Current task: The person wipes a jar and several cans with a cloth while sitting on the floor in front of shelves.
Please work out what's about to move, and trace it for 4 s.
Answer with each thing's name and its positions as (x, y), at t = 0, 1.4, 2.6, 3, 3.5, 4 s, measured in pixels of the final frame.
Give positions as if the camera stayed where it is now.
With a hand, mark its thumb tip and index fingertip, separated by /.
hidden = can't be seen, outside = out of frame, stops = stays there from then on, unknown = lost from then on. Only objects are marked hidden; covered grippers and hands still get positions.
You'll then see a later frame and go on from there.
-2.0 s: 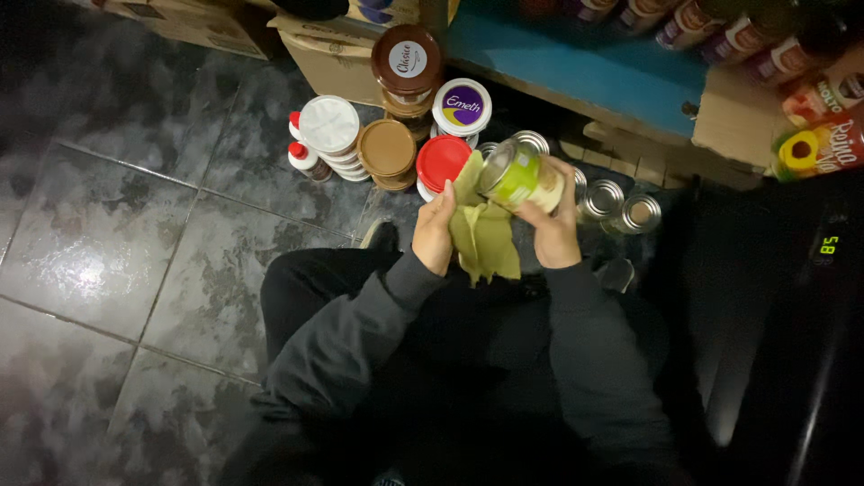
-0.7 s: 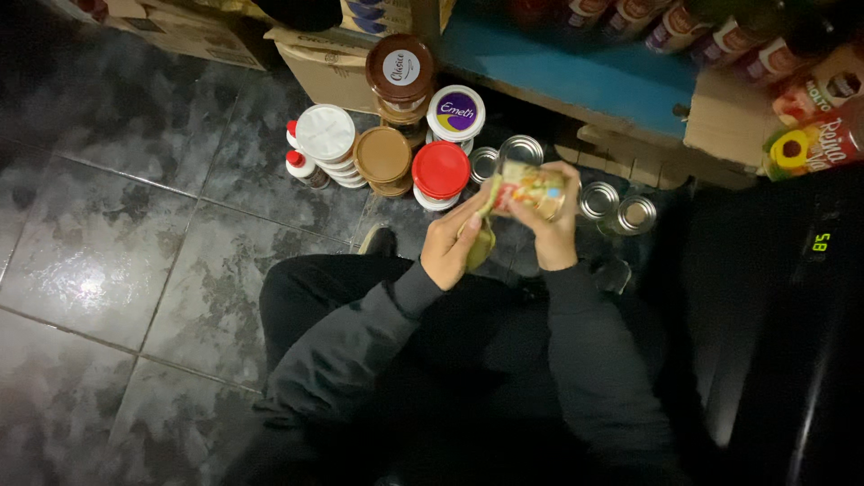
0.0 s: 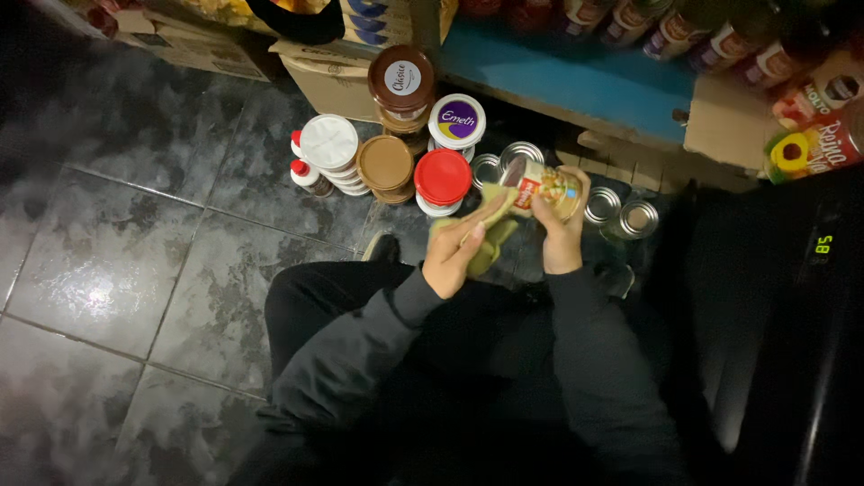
yellow-green cloth: (493, 229) (491, 255) (489, 232) (487, 239) (489, 232) (488, 222)
can with green and cream label: (544, 189) (527, 201) (536, 203) (542, 190) (547, 196) (534, 208)
left hand: (486, 227)/(505, 202) (471, 221)/(477, 178) (479, 220)/(480, 181) (476, 220)/(496, 196) (477, 219)/(486, 188) (476, 221)/(477, 178)
right hand: (528, 201)/(563, 172) (506, 216)/(546, 173) (518, 213)/(553, 178) (526, 201)/(557, 173) (533, 203)/(568, 178) (507, 226)/(552, 184)

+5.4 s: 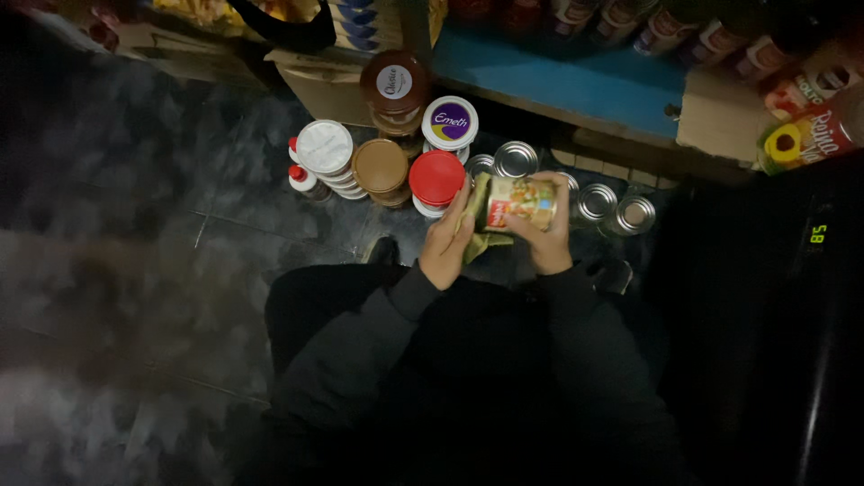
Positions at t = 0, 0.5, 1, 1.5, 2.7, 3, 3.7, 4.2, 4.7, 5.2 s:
yellow-green cloth: (478, 227) (475, 229) (481, 238) (476, 247) (496, 262) (493, 247) (458, 216) (491, 195) (466, 223) (460, 219)
can with green and cream label: (521, 204) (510, 205) (529, 193) (534, 191) (607, 159) (576, 172) (489, 207) (505, 230) (492, 216) (483, 215)
left hand: (470, 217)/(469, 181) (466, 216)/(464, 175) (473, 221)/(488, 185) (466, 213)/(484, 197) (488, 229)/(509, 217) (462, 209)/(483, 203) (441, 211)/(463, 186) (486, 231)/(494, 186) (469, 216)/(465, 183) (451, 205)/(455, 180)
right hand: (500, 220)/(537, 179) (486, 224)/(526, 179) (509, 204)/(542, 173) (504, 203)/(552, 174) (623, 173)/(593, 152) (550, 189)/(572, 152) (470, 240)/(494, 184) (521, 207)/(502, 187) (504, 226)/(521, 175) (508, 220)/(506, 180)

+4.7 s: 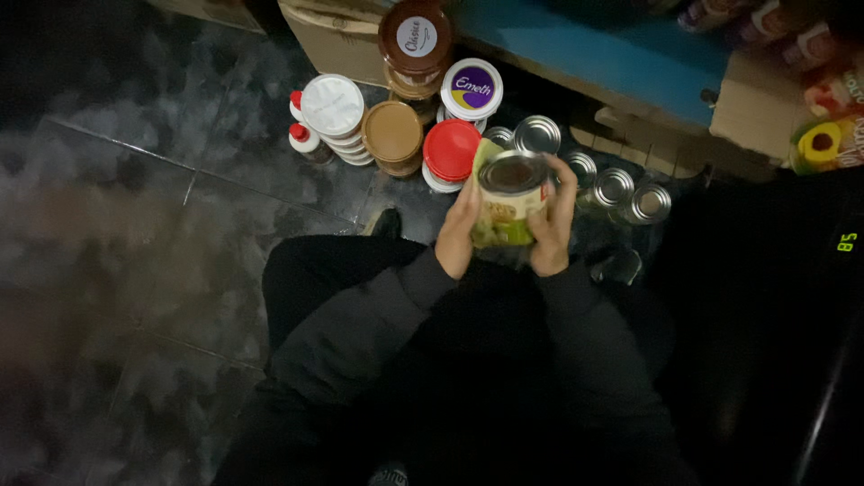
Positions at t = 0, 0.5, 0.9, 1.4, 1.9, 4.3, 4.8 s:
yellow-green cloth: (483, 203) (476, 198) (483, 211) (482, 202) (494, 207) (472, 212) (486, 222)
left hand: (488, 195)/(485, 158) (470, 182)/(473, 154) (481, 186)/(475, 145) (484, 187)/(478, 154) (504, 209)/(483, 153) (452, 188)/(472, 160) (464, 192)/(479, 155)
right hand: (526, 210)/(547, 155) (530, 203)/(530, 159) (514, 199)/(543, 149) (546, 190)/(535, 157) (520, 204)/(553, 151) (497, 222)/(536, 155) (510, 208)/(533, 157)

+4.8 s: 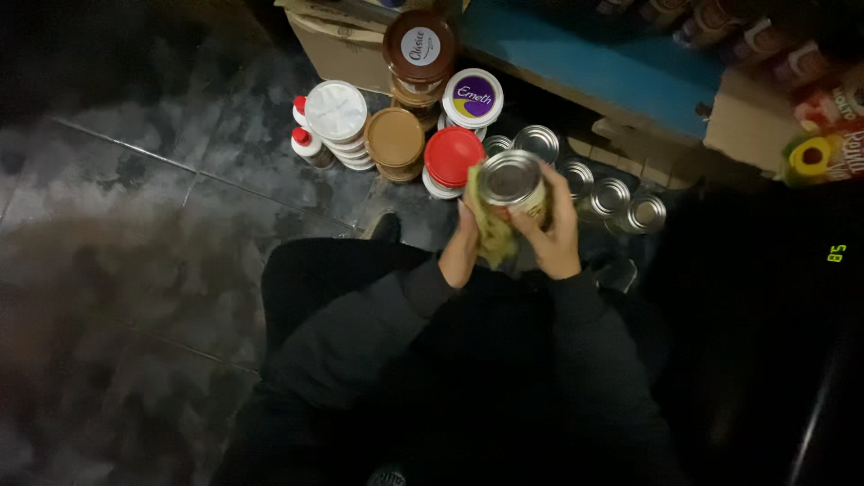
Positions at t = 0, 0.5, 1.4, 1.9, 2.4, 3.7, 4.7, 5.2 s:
yellow-green cloth: (487, 227) (482, 224) (481, 221) (488, 227) (483, 223) (492, 228) (516, 246) (489, 288)
can with green and cream label: (513, 190) (506, 196) (508, 196) (518, 184) (507, 191) (518, 189) (599, 166) (612, 161)
left hand: (467, 197)/(482, 161) (466, 197)/(484, 173) (454, 188)/(483, 162) (463, 196)/(484, 166) (453, 196)/(484, 171) (459, 188)/(479, 152) (502, 242)/(523, 212) (500, 277)/(487, 271)
right hand: (512, 213)/(535, 164) (518, 209)/(533, 166) (517, 213)/(538, 163) (509, 213)/(538, 159) (533, 200)/(530, 166) (553, 193)/(535, 176) (605, 173)/(614, 152) (580, 170)/(641, 144)

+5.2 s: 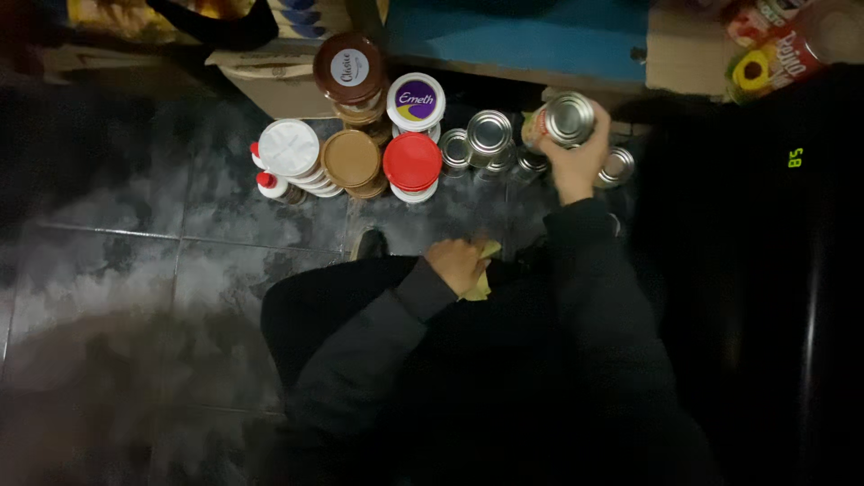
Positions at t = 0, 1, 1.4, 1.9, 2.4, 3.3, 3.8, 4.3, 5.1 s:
yellow-green cloth: (479, 275) (472, 286) (468, 285) (471, 293) (484, 290) (508, 234) (438, 163) (473, 159) (442, 191)
can with green and cream label: (560, 124) (538, 139) (535, 143) (535, 134) stops
can with purple and cream label: outside outside outside outside outside (550, 61) (532, 148) (506, 160) (466, 180)
left hand: (486, 263)/(474, 259) (487, 267)/(473, 258) (485, 267)/(469, 254) (482, 273)/(466, 266) (493, 288)/(474, 274) (487, 226)/(484, 215) (426, 168)/(423, 156) (475, 178)/(471, 162) (441, 163)/(448, 145)
right hand: (535, 140)/(584, 101) (508, 154)/(551, 125) (514, 165)/(562, 130) (538, 64)/(550, 80) outside (554, 54)/(589, 27) (543, 137)/(542, 116) (513, 151)/(507, 130) (456, 229)/(488, 137)

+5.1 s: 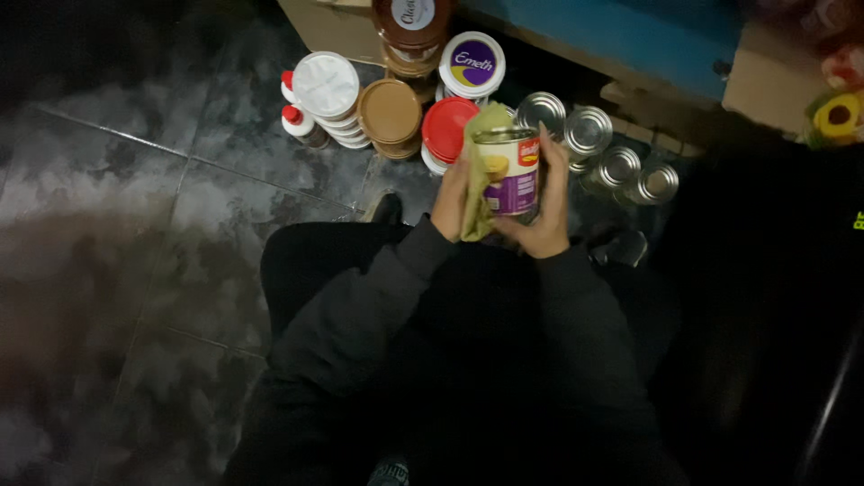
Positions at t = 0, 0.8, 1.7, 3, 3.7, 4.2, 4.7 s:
yellow-green cloth: (477, 175) (468, 204) (475, 207) (491, 178) (475, 225) (483, 228) (481, 184)
can with purple and cream label: (508, 171) (503, 187) (509, 184) (515, 193) (500, 186) (505, 183) (502, 196)
left hand: (484, 147)/(493, 128) (488, 142)/(493, 139) (511, 168)/(500, 150) (506, 172)/(505, 158) (472, 137)/(509, 139) (477, 218)/(470, 148) (510, 163)/(511, 161)
right hand: (484, 220)/(542, 131) (485, 223)/(524, 144) (475, 216)/(534, 137) (483, 225)/(523, 158) (481, 222)/(533, 147) (479, 222)/(533, 145) (485, 220)/(517, 150)

